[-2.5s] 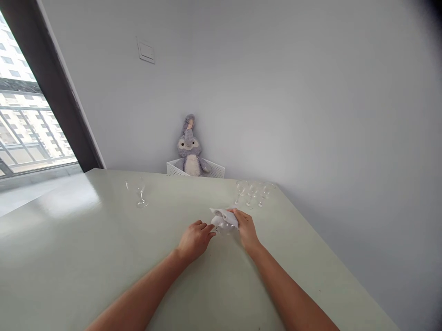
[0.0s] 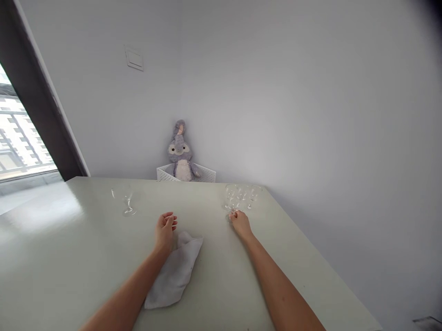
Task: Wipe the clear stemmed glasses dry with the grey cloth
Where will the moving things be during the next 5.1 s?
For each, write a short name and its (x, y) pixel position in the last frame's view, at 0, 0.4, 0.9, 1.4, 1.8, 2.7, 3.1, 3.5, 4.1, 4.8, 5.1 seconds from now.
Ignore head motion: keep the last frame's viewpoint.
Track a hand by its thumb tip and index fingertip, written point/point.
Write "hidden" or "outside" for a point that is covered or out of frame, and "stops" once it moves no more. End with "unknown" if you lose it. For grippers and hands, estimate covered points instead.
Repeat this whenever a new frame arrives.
grey cloth: (176, 270) (176, 270) (175, 263) (202, 241) (217, 237) (199, 246) (200, 249) (204, 238) (211, 237) (211, 231) (216, 238)
clear stemmed glass: (124, 201) (124, 201) (124, 201) (135, 198) (187, 210) (196, 223) (197, 223) (200, 229) (206, 224) (208, 233) (212, 223)
left hand: (173, 217)/(173, 214) (167, 217)/(165, 214) (114, 208)/(122, 206) (125, 195)/(135, 198) (185, 208)/(186, 205) (196, 222)/(200, 212) (196, 222)/(201, 212) (195, 220)/(196, 208) (195, 228)/(196, 228) (204, 242)/(202, 244) (202, 230)/(204, 227)
right hand: (232, 215)/(232, 216) (210, 241)/(206, 239) (174, 290)/(168, 286) (218, 226)/(213, 227) (232, 216)/(226, 215) (209, 234)/(206, 244) (214, 228)/(208, 236) (199, 247)/(201, 250) (216, 228)/(214, 232) (213, 231)/(208, 231) (228, 215)/(220, 218)

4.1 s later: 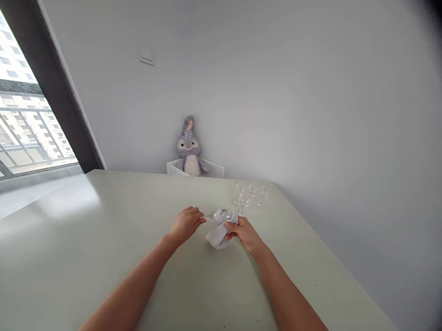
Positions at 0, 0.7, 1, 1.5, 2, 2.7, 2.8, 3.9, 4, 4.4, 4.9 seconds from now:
grey cloth: (221, 230) (221, 225) (226, 232) (217, 215) (217, 243) (220, 232) (214, 236) (214, 275) stops
clear stemmed glass: (216, 217) (219, 226) (222, 217) (227, 214) (206, 218) (191, 210) (194, 211) (265, 201) (263, 203) (258, 201) (254, 200)
left hand: (206, 221)/(206, 220) (214, 234)/(212, 236) (212, 223)/(214, 221) (224, 233)/(220, 214) (212, 220)/(207, 209) (192, 206)/(188, 208) (194, 207)/(188, 206) (217, 228)/(218, 223) (218, 229)/(219, 226) (211, 233)/(218, 230) (193, 240)/(203, 227)
right hand: (227, 222)/(224, 225) (223, 224)/(218, 224) (238, 210)/(229, 213) (221, 223)/(217, 218) (212, 235)/(212, 237) (222, 225)/(216, 224) (219, 225)/(213, 224) (257, 208)/(256, 210) (257, 210)/(256, 212) (256, 210)/(255, 211) (243, 225)/(243, 227)

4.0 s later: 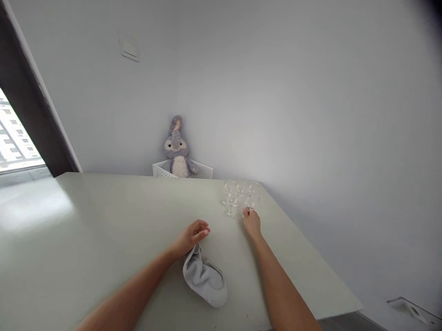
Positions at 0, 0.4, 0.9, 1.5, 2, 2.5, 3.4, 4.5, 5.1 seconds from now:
grey cloth: (204, 278) (204, 278) (202, 276) (207, 237) (199, 244) (208, 213) (34, 227) (211, 285) (206, 281)
clear stemmed glass: (230, 202) (230, 202) (230, 202) (230, 202) (230, 202) (230, 202) (230, 202) (231, 203) (197, 204)
clear stemmed glass: (251, 202) (246, 200) (242, 200) stops
left hand: (208, 231)/(209, 228) (201, 235)/(208, 232) (182, 244)/(192, 230) (185, 211)/(184, 202) (198, 234)/(197, 231) (212, 217)/(211, 208) (64, 219)/(49, 221) (230, 293)/(232, 281) (228, 288)/(231, 280)
right hand: (244, 209)/(244, 211) (244, 209)/(243, 210) (232, 224)/(232, 227) (219, 285)/(209, 271) (219, 229)/(216, 232) (225, 224)/(222, 226) (223, 227)/(220, 231) (233, 215)/(235, 207) (208, 217)/(206, 207)

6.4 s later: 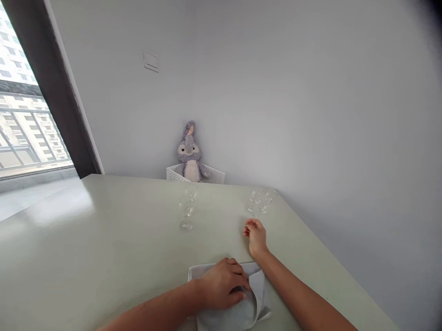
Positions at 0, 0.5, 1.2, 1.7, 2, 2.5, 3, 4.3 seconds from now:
clear stemmed glass: (186, 212) (186, 212) (183, 208) (180, 208) (178, 207) (157, 206) stops
clear stemmed glass: (258, 208) (258, 210) (208, 210) (196, 209) (193, 208) (171, 209) stops
clear stemmed glass: (252, 200) (252, 200) (252, 200) (252, 200) (252, 200) (252, 200) (254, 201) (178, 201)
left hand: (246, 300)/(252, 293) (205, 233)/(204, 233) (184, 218)/(183, 217) (181, 220)/(182, 216) (177, 219)/(179, 214) (160, 219)/(152, 209) (157, 217)/(147, 209) (162, 219)/(159, 211)
right hand: (248, 225)/(248, 221) (252, 219)/(256, 214) (204, 225)/(202, 220) (191, 225)/(191, 210) (186, 223)/(186, 215) (179, 224)/(175, 214) (251, 214)/(254, 208) (177, 210)/(174, 210)

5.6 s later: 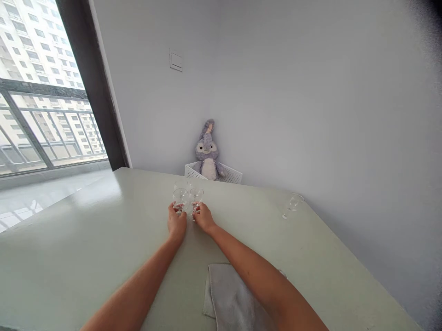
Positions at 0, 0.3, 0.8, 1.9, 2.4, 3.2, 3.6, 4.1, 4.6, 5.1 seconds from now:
grey cloth: (235, 299) (235, 299) (235, 299) (235, 299) (235, 299) (243, 302) (227, 234) (296, 212) (289, 226) (241, 252)
clear stemmed glass: (289, 206) (289, 206) (289, 207) (186, 209) stops
left hand: (182, 213)/(176, 203) (181, 212)/(172, 203) (178, 215)/(170, 203) (177, 210)/(171, 204) (174, 210)/(168, 205) (176, 209)/(169, 205) (176, 208)/(168, 204) (177, 208)/(169, 204) (164, 202)/(156, 195) (216, 228)/(218, 225)
right hand: (195, 214)/(193, 204) (235, 219)/(233, 212) (284, 213)/(288, 210) (185, 222)/(182, 220) (197, 223)/(198, 211) (264, 314)/(244, 299) (231, 246)/(223, 233) (288, 209)/(288, 205) (283, 230)/(282, 221) (252, 258)/(241, 248)

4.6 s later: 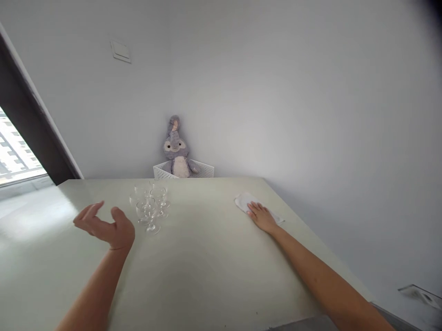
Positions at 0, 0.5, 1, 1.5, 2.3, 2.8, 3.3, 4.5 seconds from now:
grey cloth: (254, 208) (211, 242) (214, 243) (214, 241) (217, 234) (215, 226) (216, 222) (234, 238)
left hand: (118, 211)/(105, 206) (186, 226)/(188, 222) (184, 229)/(193, 225) (186, 225)/(193, 225) (187, 225)/(196, 221) (185, 215)/(188, 214) (182, 209)/(184, 211) (163, 220)/(164, 222)
right hand: (249, 212)/(249, 205) (219, 244)/(210, 237) (246, 230)/(236, 227) (244, 226)/(239, 227) (241, 221)/(233, 214) (242, 216)/(237, 212) (246, 216)/(245, 219) (227, 229)/(223, 226)

